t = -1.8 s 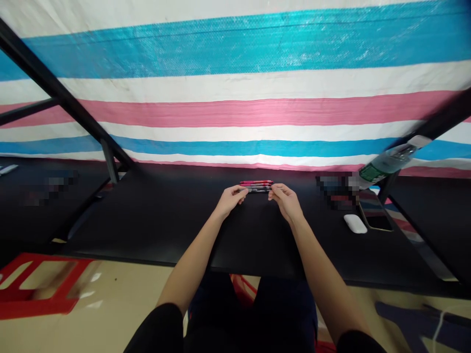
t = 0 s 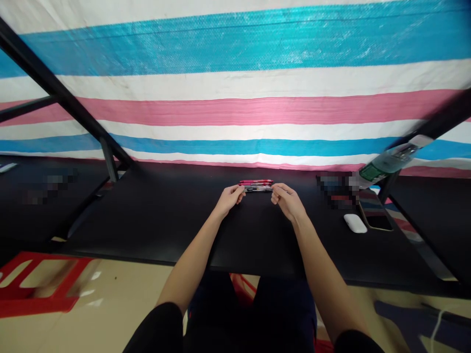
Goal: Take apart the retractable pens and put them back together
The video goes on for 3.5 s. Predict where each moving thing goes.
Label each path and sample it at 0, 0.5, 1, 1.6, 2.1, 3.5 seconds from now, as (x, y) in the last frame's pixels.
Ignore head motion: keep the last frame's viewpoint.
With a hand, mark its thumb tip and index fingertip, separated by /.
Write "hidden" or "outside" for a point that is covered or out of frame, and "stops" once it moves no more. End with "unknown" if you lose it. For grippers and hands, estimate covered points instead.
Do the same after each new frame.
black retractable pen: (256, 188) (258, 190) (259, 188) (259, 188) (260, 189) (287, 192)
right hand: (274, 187)/(272, 188) (270, 187)/(262, 189) (274, 183)/(267, 190) (275, 183)/(268, 189) (275, 183)/(267, 189) (310, 176)/(297, 193)

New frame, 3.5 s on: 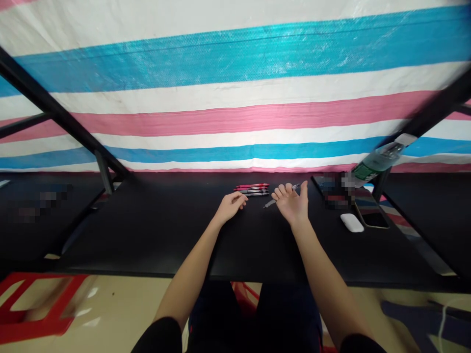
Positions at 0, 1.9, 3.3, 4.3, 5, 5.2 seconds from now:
black retractable pen: (282, 196) (279, 198) (257, 214) stops
left hand: (246, 196)/(248, 202) (293, 324)/(303, 326) (252, 215)/(250, 215) (233, 201)/(237, 198) (247, 196)/(246, 199) (250, 199)/(249, 199)
right hand: (304, 179)/(292, 196) (302, 181)/(297, 200) (272, 191)/(269, 197) (269, 199)/(264, 194) (266, 190)/(262, 193) (268, 190)/(263, 193)

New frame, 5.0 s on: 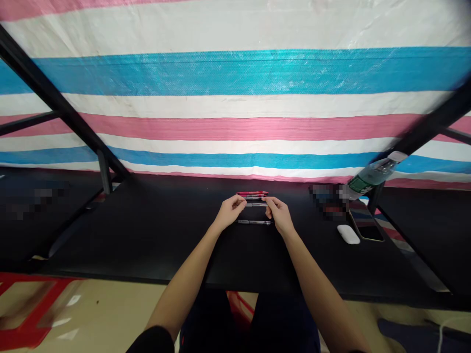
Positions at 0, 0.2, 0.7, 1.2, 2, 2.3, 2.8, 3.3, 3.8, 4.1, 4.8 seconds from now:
black retractable pen: (255, 205) (256, 204) (254, 201) (255, 201) (252, 198) (237, 197) (236, 198) (238, 194) stops
left hand: (246, 203)/(245, 205) (249, 205)/(248, 205) (247, 203)/(246, 202) (245, 200)/(245, 205) (243, 197)/(242, 198) (240, 197)/(237, 198) (235, 195)/(233, 197) (239, 197)/(235, 197) (239, 195)/(240, 194) (241, 197)/(239, 194) (244, 200)/(241, 196)
right hand: (266, 198)/(262, 200) (267, 197)/(262, 200) (266, 199)/(262, 196) (268, 198)/(267, 197) (275, 196)/(275, 196) (279, 195)/(280, 196) (275, 197)/(275, 198) (274, 196)/(273, 197) (272, 197)/(267, 194) (268, 198)/(266, 196) (267, 199)/(264, 195)

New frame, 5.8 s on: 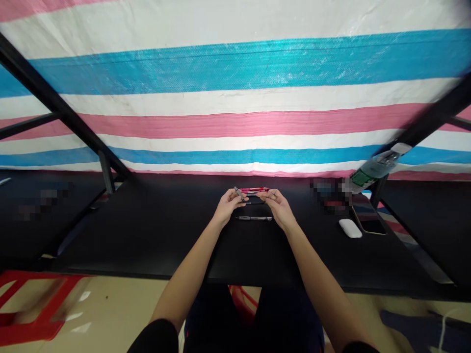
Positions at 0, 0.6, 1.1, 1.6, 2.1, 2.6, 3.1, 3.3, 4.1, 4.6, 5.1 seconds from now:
clear pen barrel: (265, 194) (274, 192) (276, 199) hidden hidden hidden hidden hidden hidden (277, 196) (269, 193)
thin pen ink refill: (255, 203) (255, 203) (255, 203) (256, 202) (257, 191) (254, 192) (254, 194) (255, 194) hidden hidden hidden
left hand: (244, 195)/(242, 194) (242, 194)/(240, 192) (239, 192)/(242, 194) (240, 193)/(242, 196) (236, 188)/(238, 192) (239, 192)/(239, 190) (240, 195)/(240, 191) (242, 197)/(243, 193) (246, 198)/(246, 195) (243, 196)/(243, 193) (241, 194)/(241, 191)
right hand: (265, 198)/(268, 196) (271, 193)/(269, 192) (277, 202)/(276, 197) (267, 204)/(266, 203) (263, 197)/(262, 201) (262, 198)/(262, 201) (269, 195)/(267, 195) (271, 194)/(271, 193) (268, 194)/(264, 192) (276, 198)/(278, 202) (271, 193)/(268, 196)

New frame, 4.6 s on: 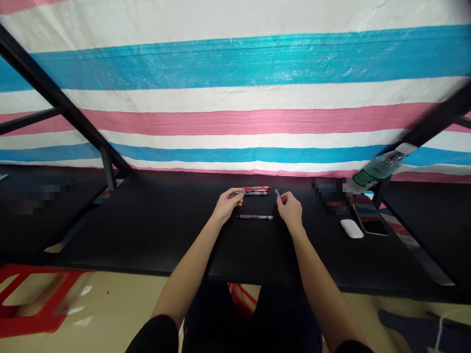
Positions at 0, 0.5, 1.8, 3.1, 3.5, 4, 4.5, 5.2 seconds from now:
black retractable pen: (241, 192) (242, 191) (256, 193) (256, 194) (257, 193) (257, 194) (260, 193) (283, 195)
right hand: (277, 198)/(279, 201) (272, 192)/(269, 195) (272, 190)/(268, 198) (273, 190)/(271, 197) (273, 191)/(270, 198) (273, 190)/(270, 198) (275, 189)/(272, 196) (300, 185)/(295, 190)

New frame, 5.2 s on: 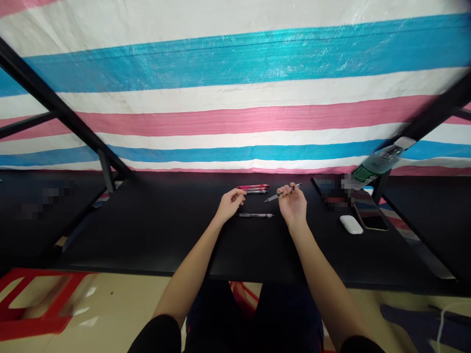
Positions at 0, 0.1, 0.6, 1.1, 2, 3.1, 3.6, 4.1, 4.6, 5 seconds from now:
black retractable pen: (282, 193) (283, 193) (284, 194) (279, 196) (270, 198) (255, 208) stops
left hand: (244, 196)/(246, 196) (244, 196)/(246, 196) (243, 196)/(246, 197) (243, 197)/(246, 197) (249, 199)/(251, 198) (246, 210)/(249, 210) (232, 195)/(235, 193) (235, 198)/(238, 193) (243, 192)/(243, 192) (243, 192)/(244, 193)
right hand: (298, 182)/(293, 187) (308, 182)/(296, 192) (311, 183)/(302, 199) (301, 183)/(297, 199) (286, 184)/(290, 203) (267, 201)/(267, 207) (270, 197)/(267, 193) (268, 195)/(268, 190) (270, 189)/(267, 193) (270, 189)/(267, 190)

